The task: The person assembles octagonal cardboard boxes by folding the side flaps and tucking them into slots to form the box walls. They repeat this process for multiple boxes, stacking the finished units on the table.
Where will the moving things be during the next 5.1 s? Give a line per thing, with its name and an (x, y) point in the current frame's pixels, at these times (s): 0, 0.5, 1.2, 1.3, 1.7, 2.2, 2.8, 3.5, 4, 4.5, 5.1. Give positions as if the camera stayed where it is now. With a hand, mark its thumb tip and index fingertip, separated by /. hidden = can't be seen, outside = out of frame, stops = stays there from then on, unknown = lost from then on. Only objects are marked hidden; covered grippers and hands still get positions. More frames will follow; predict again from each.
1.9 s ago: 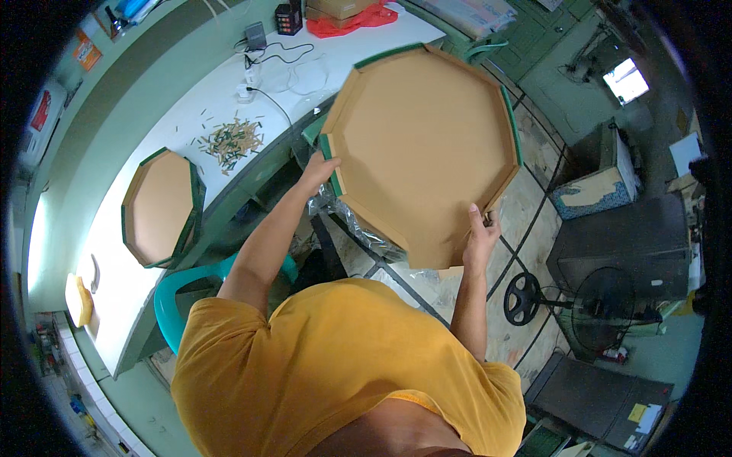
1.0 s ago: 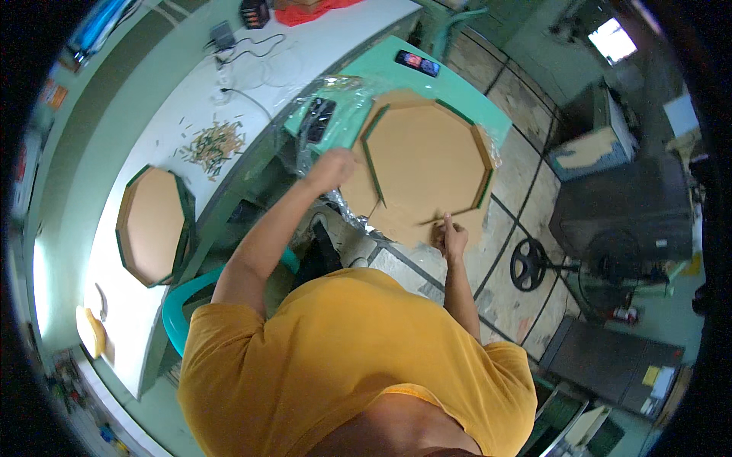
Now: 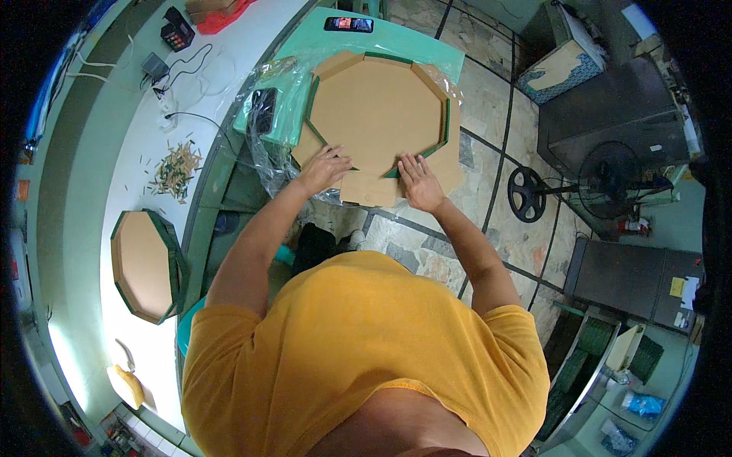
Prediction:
octagonal cardboard box with green rim: (375, 117) (376, 117) (377, 112) (377, 110) (376, 110) (339, 77) (329, 73) (227, 90) (191, 128) (135, 251) (136, 257)
octagonal cardboard box with green rim: hidden hidden hidden hidden hidden (290, 106) (290, 106) (290, 106) (290, 106) (290, 106) (383, 116)
left hand: (344, 176)/(350, 164) (343, 194)/(350, 163) (352, 174)/(354, 161) (353, 174)/(354, 161) (360, 170)/(357, 162) (315, 148)/(318, 148) (260, 136)/(258, 129) (171, 160)/(175, 153) (147, 202)/(151, 201) (134, 289)/(136, 305) (319, 117)/(309, 114)
right hand: (406, 189)/(403, 162) (396, 195)/(405, 163) (395, 163)/(399, 161) (388, 173)/(392, 166) (384, 174)/(390, 170) (340, 172)/(341, 155) (414, 96)/(415, 88) (292, 80)/(293, 82) (236, 94)/(237, 85) (389, 109)/(393, 105) (446, 144)/(451, 148)

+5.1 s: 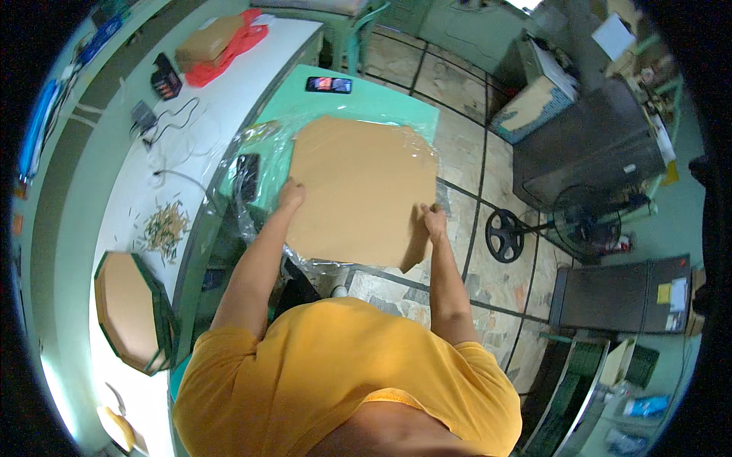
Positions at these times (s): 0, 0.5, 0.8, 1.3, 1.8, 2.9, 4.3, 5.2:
octagonal cardboard box with green rim: (361, 192) (389, 185) (413, 138) (410, 147) (431, 177) (356, 207) (350, 198) (342, 203)
left hand: (301, 183)/(291, 179) (289, 164)/(291, 168) (297, 126)/(298, 118) (298, 112)/(273, 96) (272, 139)/(281, 128) (312, 242)/(315, 234) (323, 227)/(320, 223) (333, 253)/(322, 248)
right hand: (423, 205)/(427, 208) (449, 205)/(444, 197) (487, 165)/(494, 155) (478, 170)/(526, 153) (496, 178)/(491, 163) (390, 236)/(388, 231) (368, 233)/(379, 229) (354, 255)/(355, 249)

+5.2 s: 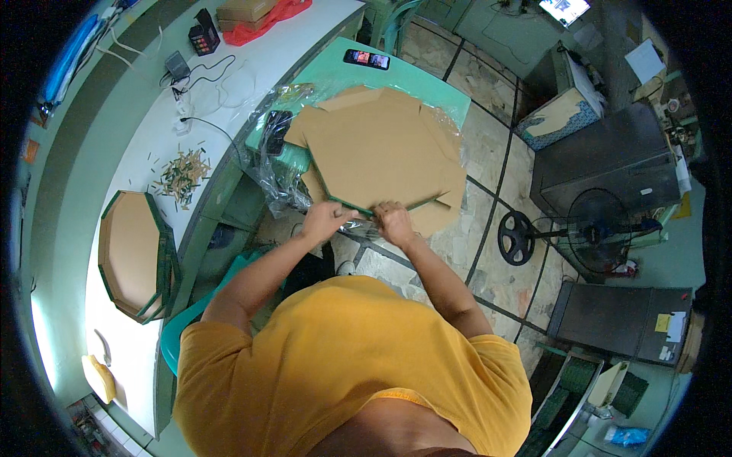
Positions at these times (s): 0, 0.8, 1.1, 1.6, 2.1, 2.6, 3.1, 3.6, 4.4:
octagonal cardboard box with green rim: (377, 151) (388, 150) (394, 150) (396, 163) (388, 166) (386, 161) (386, 161) (383, 152) (384, 150)
left hand: (352, 215)/(342, 210) (313, 186)/(309, 183) (302, 166)/(309, 163) (216, 146)/(212, 146) (339, 210)/(344, 201) (344, 212)/(345, 207) (343, 220)/(350, 203) (351, 196)/(348, 194) (358, 204)/(352, 193)
right hand: (373, 222)/(375, 215) (447, 199)/(446, 192) (448, 194)/(450, 187) (427, 210)/(427, 206) (427, 223)/(431, 209) (401, 209)/(401, 205) (395, 240)/(400, 208) (394, 207)/(399, 200) (386, 216)/(386, 209)

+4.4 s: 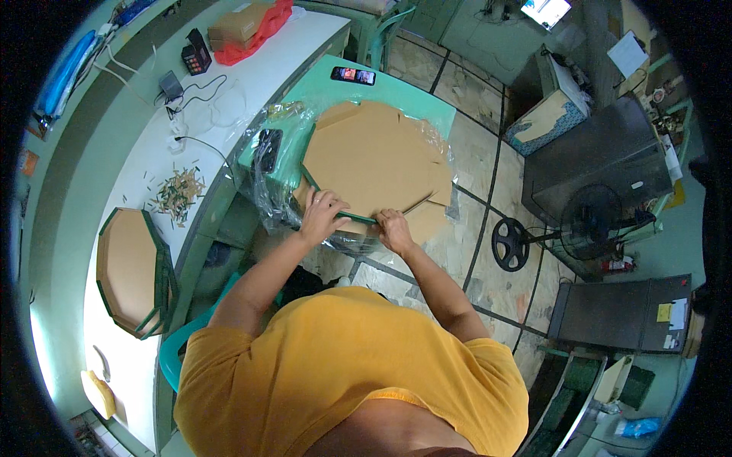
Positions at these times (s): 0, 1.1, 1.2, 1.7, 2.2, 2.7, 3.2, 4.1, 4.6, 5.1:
octagonal cardboard box with green rim: (372, 163) (360, 141) (358, 142) (345, 155) (382, 165) (375, 172) (375, 173) (374, 163) (377, 162) (373, 123)
left hand: (348, 217)/(343, 206) (285, 182)/(283, 174) (283, 181)/(281, 173) (260, 176)/(267, 172) (204, 164)/(198, 163) (335, 215)/(338, 209) (342, 214)/(341, 210) (346, 205)/(345, 199) (348, 220)/(346, 211) (329, 190)/(323, 191)
right hand: (377, 228)/(377, 222) (432, 175)/(433, 167) (430, 173)/(431, 164) (403, 183)/(401, 184) (408, 207)/(407, 211) (409, 226)/(410, 218) (397, 218)/(393, 209) (386, 210)/(395, 209) (376, 226)/(380, 216) (359, 207)/(359, 199)

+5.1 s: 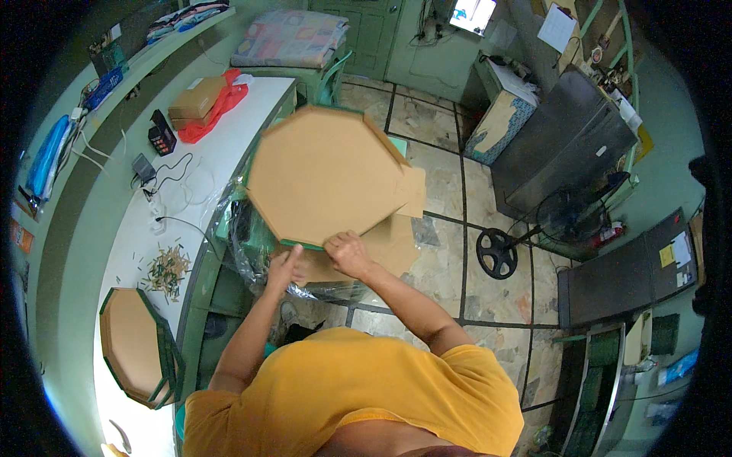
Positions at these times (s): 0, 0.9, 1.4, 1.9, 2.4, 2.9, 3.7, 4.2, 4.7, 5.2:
octagonal cardboard box with green rim: (326, 177) (296, 205) (286, 207) (317, 215) (333, 223) (335, 223) (334, 219) (336, 222) (328, 189) (300, 187)
left hand: (300, 247)/(296, 249) (250, 249)/(249, 242) (241, 245)/(234, 241) (196, 248)/(195, 246) (314, 281)/(313, 272) (312, 280)/(313, 275) (317, 267)/(315, 262) (322, 282)/(318, 274) (303, 259)/(304, 262) (255, 253)/(249, 244)
right hand: (330, 257)/(328, 249) (374, 210)/(371, 196) (365, 212)/(361, 211) (386, 229)/(380, 232) (374, 271)/(368, 262) (365, 271)/(361, 263) (354, 264)/(363, 261) (353, 283)/(352, 275) (331, 272)/(331, 263) (375, 205)/(382, 179)

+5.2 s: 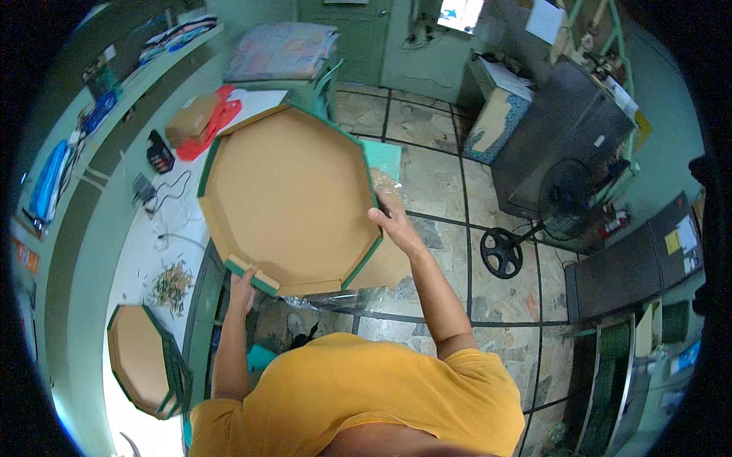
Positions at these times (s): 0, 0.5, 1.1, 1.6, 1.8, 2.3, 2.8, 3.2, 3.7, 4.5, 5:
octagonal cardboard box with green rim: (291, 200) (238, 211) (147, 227) (132, 347) stops
flat die-cut cardboard box blank: (385, 265) (385, 265) (385, 265) (385, 265) (385, 265) (349, 237) (341, 239) (336, 236) (350, 158) (382, 158) (353, 202)
left hand: (253, 266)/(248, 257) (198, 260)/(206, 254) (184, 278)/(171, 270) (194, 288)/(186, 281) (199, 267)/(206, 258) (287, 236)/(285, 235) (275, 228)/(272, 230) (257, 231)/(264, 223) (285, 171)/(266, 164) (267, 163)/(288, 158) (305, 215)/(284, 205)
right hand: (363, 214)/(371, 187) (310, 203)/(311, 195) (184, 218)/(190, 210) (136, 296)/(141, 286) (180, 295)/(166, 281) (387, 239)/(401, 231) (400, 227)/(411, 229) (410, 234)/(402, 228) (417, 172)/(444, 158) (489, 222)/(491, 205) (420, 218)/(432, 190)

